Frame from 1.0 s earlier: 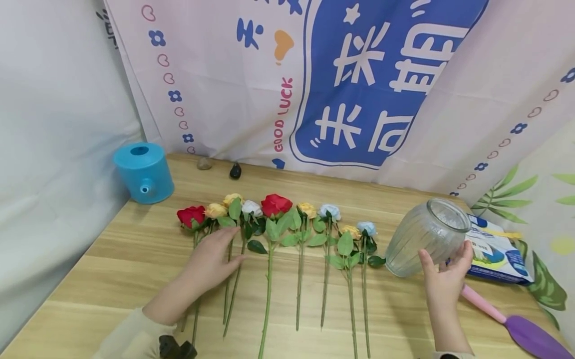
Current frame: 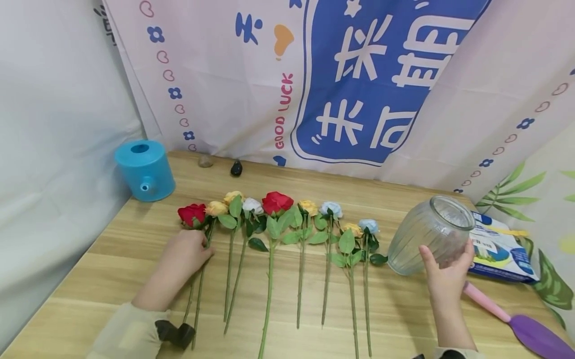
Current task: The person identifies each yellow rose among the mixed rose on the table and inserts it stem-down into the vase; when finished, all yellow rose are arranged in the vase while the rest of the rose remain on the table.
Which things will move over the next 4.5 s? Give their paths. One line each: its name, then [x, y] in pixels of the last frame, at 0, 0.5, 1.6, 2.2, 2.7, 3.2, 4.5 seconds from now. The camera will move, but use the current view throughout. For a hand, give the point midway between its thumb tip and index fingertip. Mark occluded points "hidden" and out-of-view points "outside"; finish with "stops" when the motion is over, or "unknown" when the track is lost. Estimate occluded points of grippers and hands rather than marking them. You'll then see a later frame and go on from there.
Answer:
yellow rose: [216, 208] [219, 208] [220, 202] [225, 196] [241, 160] [268, 110] [397, 129]
left hand: [202, 250] [200, 253] [201, 242] [200, 232] [230, 217] [292, 169] [416, 176]

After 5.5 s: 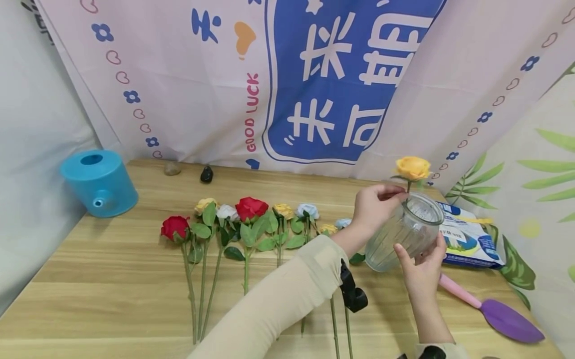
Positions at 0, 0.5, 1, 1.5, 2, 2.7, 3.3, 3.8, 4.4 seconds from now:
yellow rose: [413, 169] [396, 175] stops
yellow rose: [205, 205] [205, 205] [205, 205] [205, 205] [202, 206] [200, 189] [188, 154] [217, 142] [316, 139]
left hand: [398, 194] [353, 186] [224, 194] [192, 245] [198, 252] [197, 240] [229, 211] [289, 182] [363, 181]

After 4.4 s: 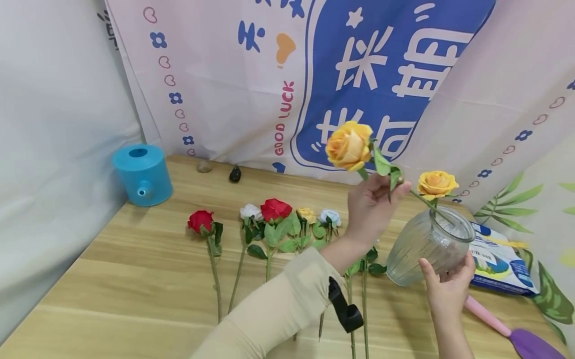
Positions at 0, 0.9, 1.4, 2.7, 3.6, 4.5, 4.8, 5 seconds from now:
yellow rose: [349, 146] [410, 144] [434, 153] [459, 194] stops
yellow rose: [305, 215] [305, 215] [305, 215] [305, 215] [308, 215] [323, 166] [342, 133] [343, 119]
left hand: [395, 189] [423, 197] [428, 204] [295, 238] [293, 256] [327, 224] [356, 198] [371, 180]

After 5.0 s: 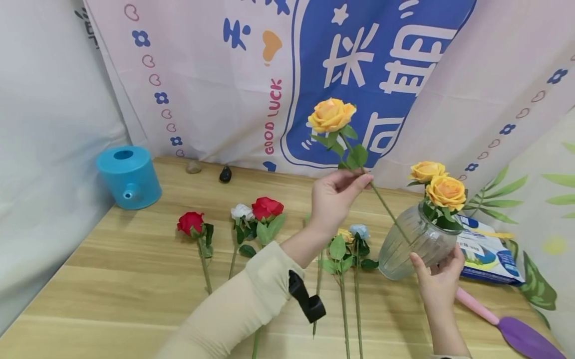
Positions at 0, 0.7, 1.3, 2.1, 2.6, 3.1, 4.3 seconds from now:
yellow rose: [332, 116] [384, 120] [420, 131] [420, 139] [428, 147] [436, 143] [436, 143]
left hand: [361, 176] [406, 171] [419, 187] [416, 195] [418, 200] [387, 192] [334, 272]

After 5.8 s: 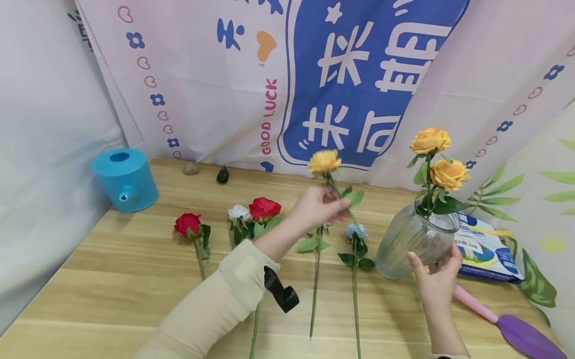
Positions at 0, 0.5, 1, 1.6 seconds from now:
yellow rose: [324, 163] [345, 105] [411, 139] [455, 190]
left hand: [340, 204] [377, 146] [413, 182] [429, 216]

